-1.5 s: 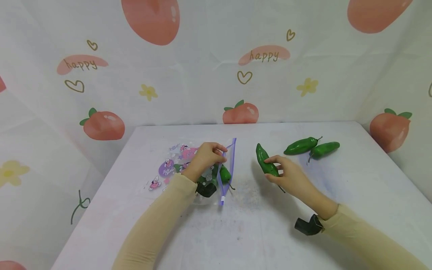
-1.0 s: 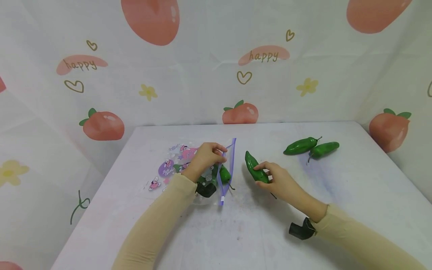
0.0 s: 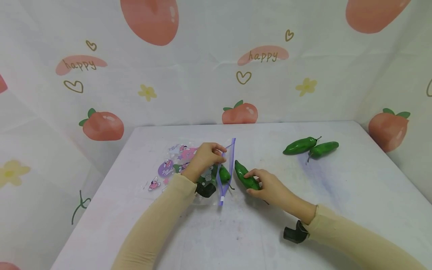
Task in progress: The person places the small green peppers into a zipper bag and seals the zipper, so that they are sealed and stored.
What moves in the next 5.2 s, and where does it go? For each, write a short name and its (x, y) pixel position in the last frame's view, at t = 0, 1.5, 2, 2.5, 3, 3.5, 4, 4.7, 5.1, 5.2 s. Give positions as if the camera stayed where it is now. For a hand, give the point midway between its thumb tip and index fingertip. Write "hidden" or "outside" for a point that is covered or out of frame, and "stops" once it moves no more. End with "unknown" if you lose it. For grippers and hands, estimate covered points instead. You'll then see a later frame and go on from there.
small green pepper: (246, 176) (239, 179) (237, 178) (237, 179) (236, 177) (234, 176) (232, 175) (230, 173) stops
right hand: (245, 185) (240, 187) (239, 186) (239, 188) (241, 184) (239, 181) (238, 179) (236, 177) stops

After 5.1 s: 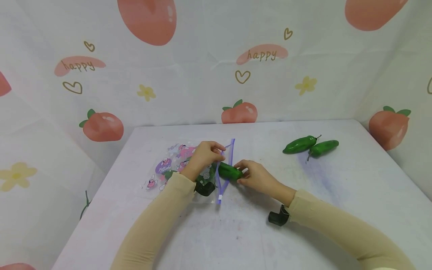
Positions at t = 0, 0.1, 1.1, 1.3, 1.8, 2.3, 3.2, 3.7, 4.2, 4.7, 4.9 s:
right hand: (235, 176) (234, 176) (235, 174) (235, 173) (233, 172) (232, 172) (229, 173) (229, 174) (230, 173) (232, 168) (232, 164)

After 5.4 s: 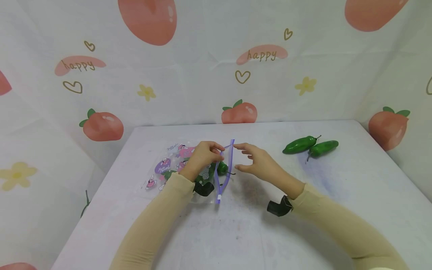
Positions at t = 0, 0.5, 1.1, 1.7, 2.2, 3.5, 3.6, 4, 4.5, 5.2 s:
right hand: (234, 157) (251, 144) (279, 133) (298, 126) (306, 126) (317, 141) (318, 141) (322, 143) (324, 145) (326, 147)

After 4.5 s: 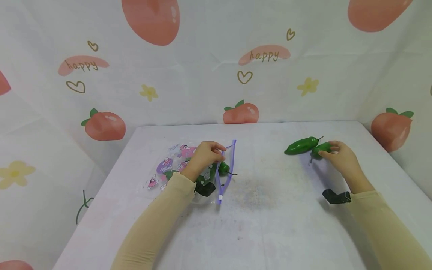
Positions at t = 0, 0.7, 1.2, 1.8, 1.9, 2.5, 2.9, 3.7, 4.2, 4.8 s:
small green pepper: (323, 149) (325, 148) (325, 147) (325, 146) (326, 146) (326, 145) (325, 145) (329, 142) (328, 139) (322, 138)
right hand: (326, 146) (328, 148) (329, 146) (330, 147) (331, 147) (334, 149) (334, 150) (335, 148) (333, 145) (328, 143)

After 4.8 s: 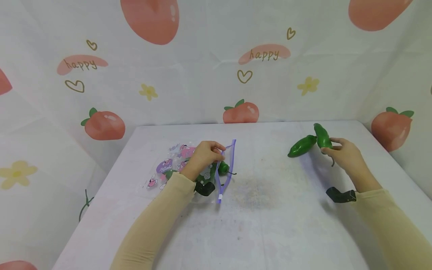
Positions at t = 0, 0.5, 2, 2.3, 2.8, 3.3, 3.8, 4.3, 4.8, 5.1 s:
small green pepper: (323, 138) (315, 136) (294, 140) (290, 140) (284, 143) (277, 147) (271, 154) (262, 161) (254, 168) (251, 172)
right hand: (328, 143) (319, 142) (298, 146) (294, 147) (289, 150) (282, 156) (276, 162) (268, 169) (260, 175) (257, 179)

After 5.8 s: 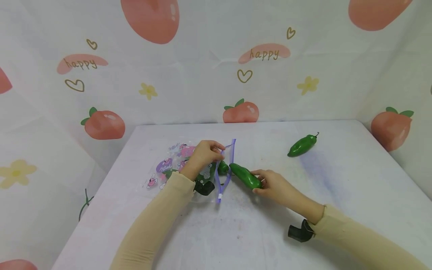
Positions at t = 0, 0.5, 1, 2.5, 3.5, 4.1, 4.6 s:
small green pepper: (246, 176) (243, 177) (238, 178) (231, 178) (227, 178) (224, 177) (223, 178)
right hand: (251, 184) (248, 184) (244, 185) (239, 182) (232, 181) (229, 180) (228, 180)

